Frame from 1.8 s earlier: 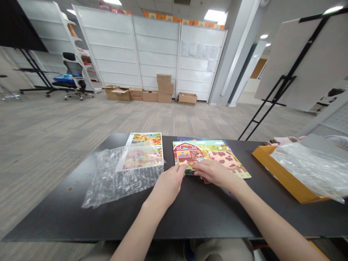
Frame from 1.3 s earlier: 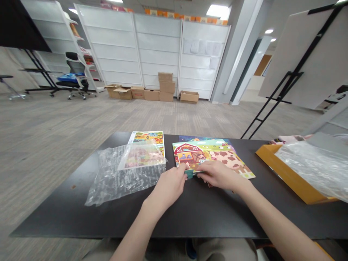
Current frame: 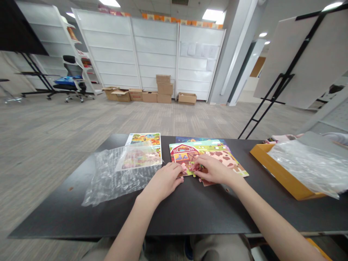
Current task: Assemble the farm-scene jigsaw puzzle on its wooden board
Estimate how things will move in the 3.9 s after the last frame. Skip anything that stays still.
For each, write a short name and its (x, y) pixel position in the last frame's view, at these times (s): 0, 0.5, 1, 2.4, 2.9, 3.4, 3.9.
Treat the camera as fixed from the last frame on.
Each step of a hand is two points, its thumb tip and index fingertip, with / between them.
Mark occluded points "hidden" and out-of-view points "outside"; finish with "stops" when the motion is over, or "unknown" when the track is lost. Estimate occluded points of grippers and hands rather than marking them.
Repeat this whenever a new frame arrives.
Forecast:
handful of jigsaw pieces: (184, 169) (183, 168) (183, 169) (181, 165) (182, 165) (180, 164) (166, 166)
left hand: (182, 180)/(185, 174) (178, 180)/(180, 174) (174, 175)/(181, 173) (177, 166)/(183, 160) (187, 174)/(184, 159) (186, 168)/(180, 159) (170, 158)/(171, 155)
right hand: (195, 173)/(195, 171) (199, 166)/(195, 166) (188, 178)/(186, 173) (195, 165)/(191, 164) (194, 164)/(190, 164) (190, 172)/(186, 168) (165, 164)/(162, 161)

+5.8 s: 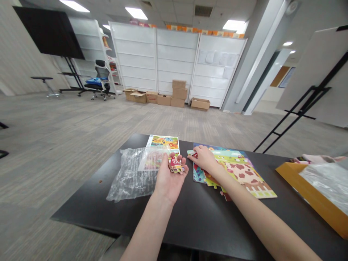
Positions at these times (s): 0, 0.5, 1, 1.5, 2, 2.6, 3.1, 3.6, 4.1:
handful of jigsaw pieces: (176, 165) (179, 167) (178, 168) (180, 170) (184, 171) (186, 172) stops
green and red jigsaw piece: (191, 153) (190, 152) (179, 163) hidden hidden hidden hidden hidden hidden
barn roof jigsaw pieces: hidden hidden hidden (203, 153) (204, 152) (187, 164) hidden hidden hidden
left hand: (167, 154)/(174, 155) (171, 155)/(177, 157) (171, 152)/(177, 152) (178, 156)/(179, 159) (184, 158)/(183, 159) (181, 155)/(187, 156) (183, 160)/(183, 160) (187, 160)/(187, 160) (188, 159)/(186, 160)
right hand: (188, 156)/(194, 153) (190, 156)/(192, 153) (184, 168)/(184, 163) (202, 159)/(198, 152) (200, 158)/(199, 152) (187, 165)/(185, 162) (201, 168)/(198, 161) (202, 164)/(201, 160) (208, 168)/(209, 165)

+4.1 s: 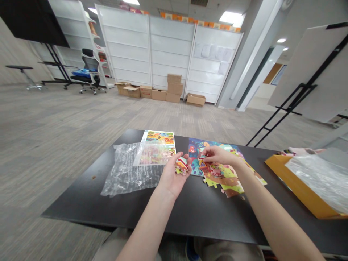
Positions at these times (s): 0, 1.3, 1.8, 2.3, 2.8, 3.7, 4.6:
farm-scene jigsaw puzzle: (229, 170) (231, 169) (230, 169) (230, 170) (230, 171) (236, 169) (236, 169)
handful of jigsaw pieces: (182, 166) (186, 169) (187, 169) (186, 169) (189, 171) (192, 172) (194, 177)
red barn jigsaw section: (203, 159) (206, 161) (209, 160) (210, 161) (212, 163) (205, 160) (204, 162)
left hand: (183, 153)/(182, 154) (188, 156)/(186, 156) (188, 157)/(187, 157) (189, 157)/(186, 157) (191, 158)/(189, 158) (188, 156)/(194, 160) (199, 169)/(203, 167)
right hand: (203, 162)/(204, 159) (203, 160)/(201, 161) (204, 159)/(205, 159) (206, 164)/(203, 160) (209, 166)/(208, 166) (201, 165)/(202, 162) (204, 158)/(203, 158)

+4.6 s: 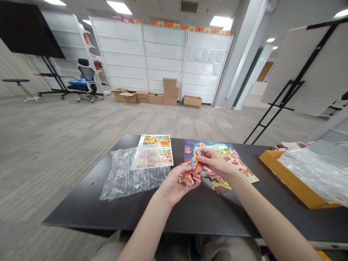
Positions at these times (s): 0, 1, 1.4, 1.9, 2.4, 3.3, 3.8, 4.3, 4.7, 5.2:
clear plastic bag: (132, 172) (132, 172) (132, 172) (132, 172) (131, 172) (160, 163) stops
handful of jigsaw pieces: (188, 176) (175, 170) (175, 169) (183, 169) (195, 152) (186, 166) hidden hidden hidden hidden
left hand: (193, 169)/(197, 166) (175, 158)/(174, 158) (176, 157)/(176, 158) (180, 156)/(181, 158) (185, 167)/(180, 156) (183, 167)/(183, 161) (182, 165)/(182, 158) (182, 164)/(184, 158) (185, 165)/(186, 159) (186, 164)/(187, 158)
right hand: (196, 158)/(197, 158) (192, 179)/(195, 170) (195, 170)/(196, 164) (182, 181)/(181, 167) (196, 152)/(196, 152) (184, 169)/(187, 171) (196, 165)/(191, 163) (211, 176)/(206, 168) (211, 169)/(213, 169) (200, 171)/(192, 169)

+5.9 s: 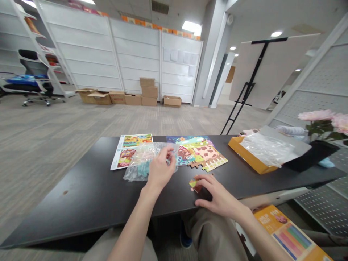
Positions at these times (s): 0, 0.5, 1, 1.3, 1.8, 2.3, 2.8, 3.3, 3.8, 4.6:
brown and green jigsaw piece: (195, 185) (191, 169) (196, 160) hidden hidden hidden hidden hidden hidden hidden
right hand: (197, 204)/(196, 192) (191, 164)/(192, 168) (189, 161)/(193, 157) (192, 164)/(195, 165) (191, 166)/(192, 161) (194, 167)/(192, 157) (193, 165)/(192, 164) (191, 166)/(188, 162) (195, 159)/(192, 161) (192, 161)/(199, 164)

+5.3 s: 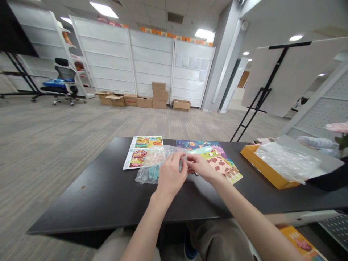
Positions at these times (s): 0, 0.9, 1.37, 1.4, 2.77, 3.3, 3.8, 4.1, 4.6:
farm-scene jigsaw puzzle: (219, 165) (217, 163) (220, 168) (220, 168) (220, 163) (223, 171) (218, 166) stops
teal-backed jigsaw section: hidden hidden hidden hidden (197, 157) (199, 154) (199, 156) (190, 165) hidden
left hand: (182, 161)/(185, 156) (181, 160)/(183, 153) (181, 160)/(184, 153) (181, 160)/(184, 153) (174, 157)/(176, 152) (173, 158)/(175, 152) (171, 158)/(173, 152) (180, 161)/(183, 156) (179, 160)/(182, 154)
right hand: (180, 164)/(181, 165) (196, 172)/(197, 166) (199, 154)/(203, 164) (195, 155)/(200, 165) (194, 164)/(197, 164) (207, 153)/(202, 148) (200, 153)/(202, 152) (190, 159)/(192, 160) (186, 162)/(184, 166)

